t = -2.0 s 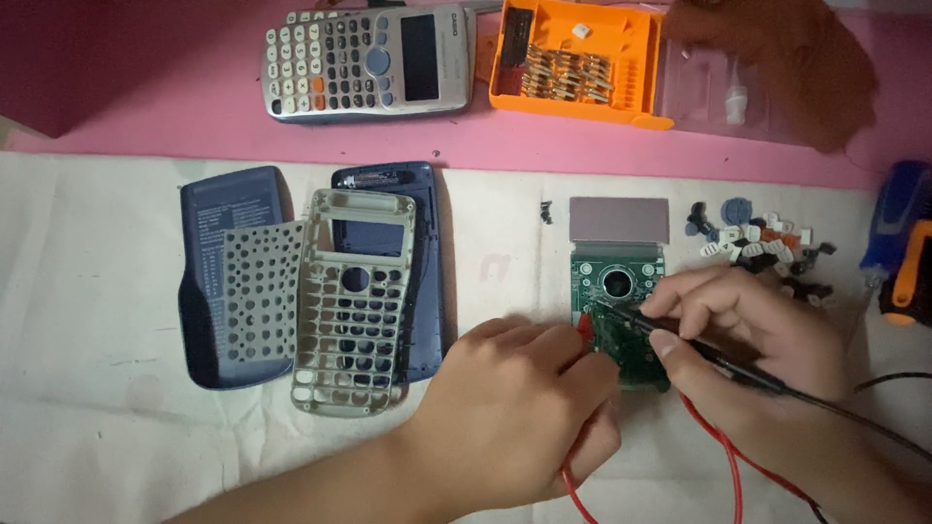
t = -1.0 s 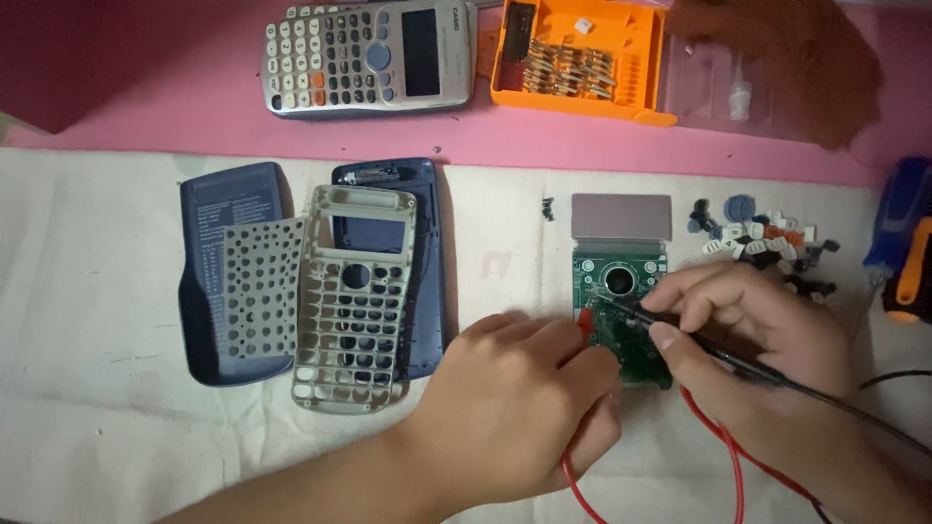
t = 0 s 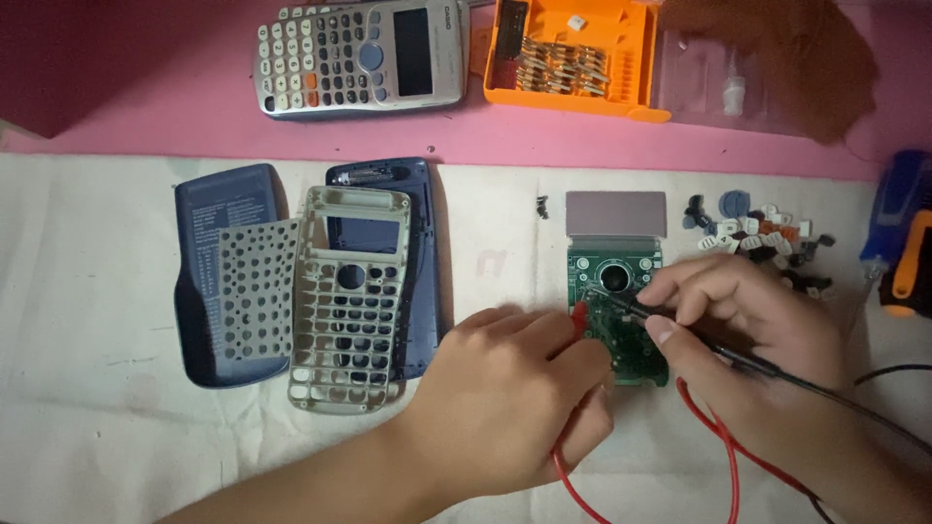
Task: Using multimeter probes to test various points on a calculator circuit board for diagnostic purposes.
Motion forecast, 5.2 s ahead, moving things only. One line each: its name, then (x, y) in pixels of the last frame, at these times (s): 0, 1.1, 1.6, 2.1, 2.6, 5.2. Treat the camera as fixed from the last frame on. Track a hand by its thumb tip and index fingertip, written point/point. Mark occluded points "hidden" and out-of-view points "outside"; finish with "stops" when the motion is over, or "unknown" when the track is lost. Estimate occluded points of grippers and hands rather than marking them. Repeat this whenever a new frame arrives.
red multimeter probe: (578, 319) (592, 335) (586, 377) stops
black multimeter probe: (695, 336) (701, 346) (713, 354) (728, 363) (714, 348) (828, 325)
left hand: (591, 385)/(574, 387) (613, 394)/(583, 400) unknown
right hand: (657, 319)/(681, 335) (662, 332)/(691, 347) (665, 335)/(698, 353) (673, 344)/(714, 370) (667, 329)/(700, 349) (821, 281)/(781, 272)

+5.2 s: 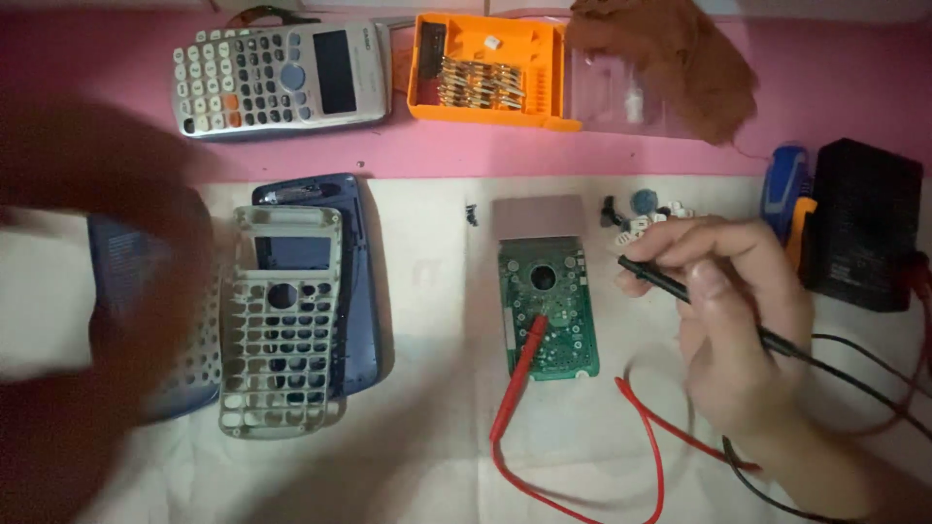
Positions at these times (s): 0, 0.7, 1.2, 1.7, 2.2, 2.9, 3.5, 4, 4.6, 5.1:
red multimeter probe: (518, 376) (550, 314) (569, 317) (570, 309) (564, 295) (562, 297) (560, 295) (560, 294) (559, 288) (561, 283)
black multimeter probe: (711, 307) (702, 303) (682, 301) (675, 314) (671, 310) (671, 310) (672, 307) (670, 308) (668, 303) (665, 299)
left hand: (352, 454)/(335, 402) (540, 381)/(559, 373) (564, 367)/(586, 360) (528, 400)/(576, 314) (552, 382)/(577, 289) (550, 384)/(574, 300) (549, 379)/(572, 298) (546, 379)/(572, 300) (549, 378)/(573, 292) (550, 376)/(571, 287)
right hand: (700, 269)/(672, 264) (684, 262)/(658, 261) (640, 273)/(637, 267) (616, 296)/(634, 298) (612, 293)/(632, 301) (614, 291)/(632, 300) (623, 286)/(632, 295) (623, 282)/(628, 294) stops

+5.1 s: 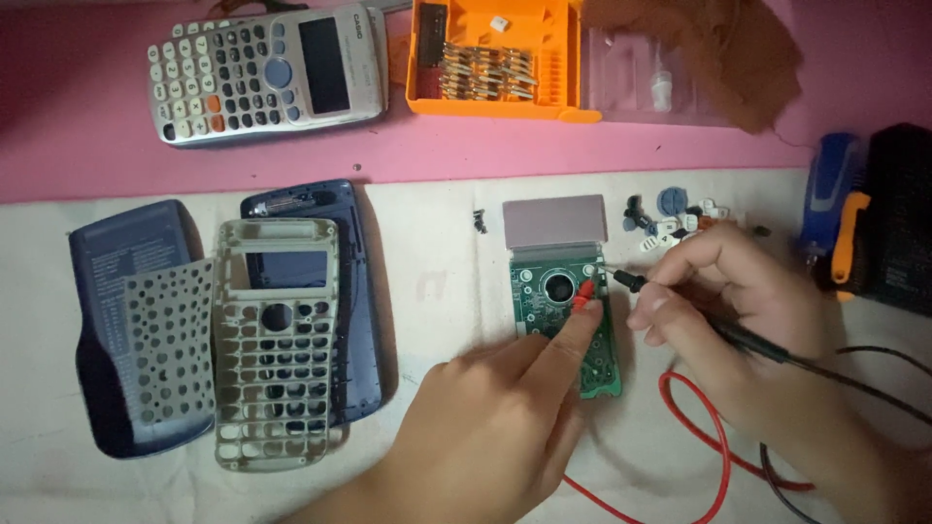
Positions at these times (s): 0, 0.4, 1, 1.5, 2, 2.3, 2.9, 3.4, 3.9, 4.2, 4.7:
red multimeter probe: (582, 295) (582, 299) (584, 311) (570, 320) (524, 337) (523, 336) (517, 322) (563, 303) (561, 316) stops
black multimeter probe: (702, 316) (703, 319) (706, 328) (696, 333) (698, 334) (697, 334) (689, 324) (691, 332) (687, 335) stops
left hand: (572, 399)/(594, 301) (575, 403)/(596, 306) (575, 405)/(601, 319) (565, 411)/(592, 333) (537, 417)/(535, 399) (531, 417)/(530, 407) (526, 400)/(531, 377) (546, 404)/(570, 323) (551, 415)/(567, 341) (549, 414)/(568, 349) (552, 412)/(570, 313)
right hand: (653, 287)/(657, 303) (653, 291)/(658, 306) (651, 301)/(659, 309) (644, 309)/(654, 313) (646, 312)/(654, 313) (644, 310)/(654, 313) (638, 303)/(647, 302) (640, 310)/(650, 309) (631, 314)/(638, 310) stops

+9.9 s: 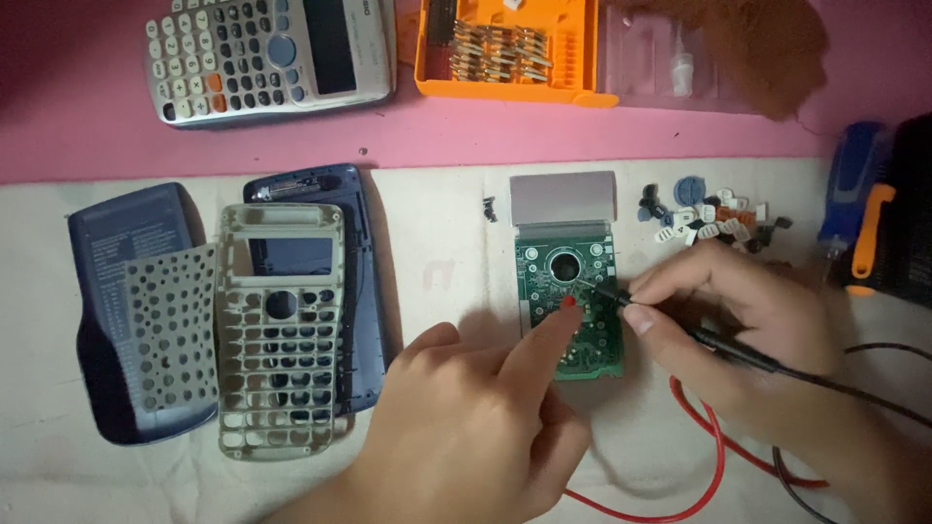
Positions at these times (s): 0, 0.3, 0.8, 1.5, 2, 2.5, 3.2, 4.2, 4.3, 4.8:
red multimeter probe: (568, 303) (566, 304) (565, 305) (566, 304) (566, 304) (556, 324) (559, 335) stops
black multimeter probe: (692, 330) (683, 324) (674, 322) (674, 324) (675, 324) (696, 337) (704, 341) stops
left hand: (546, 400)/(574, 309) (550, 405)/(576, 309) (554, 410)/(577, 308) (550, 408)/(577, 306) (549, 406)/(578, 308) (550, 414)/(569, 367) (545, 420)/(543, 417) (551, 424)/(549, 405) (550, 423)/(564, 395) (556, 426)/(556, 403)
right hand: (636, 309)/(642, 309) (630, 308)/(631, 300) (623, 305)/(623, 298) (624, 311)/(620, 301) (624, 309)/(623, 298) (633, 319)/(639, 319) (640, 325)/(647, 322) (641, 323)/(649, 316) (645, 325)/(650, 319) (644, 324)/(653, 329)

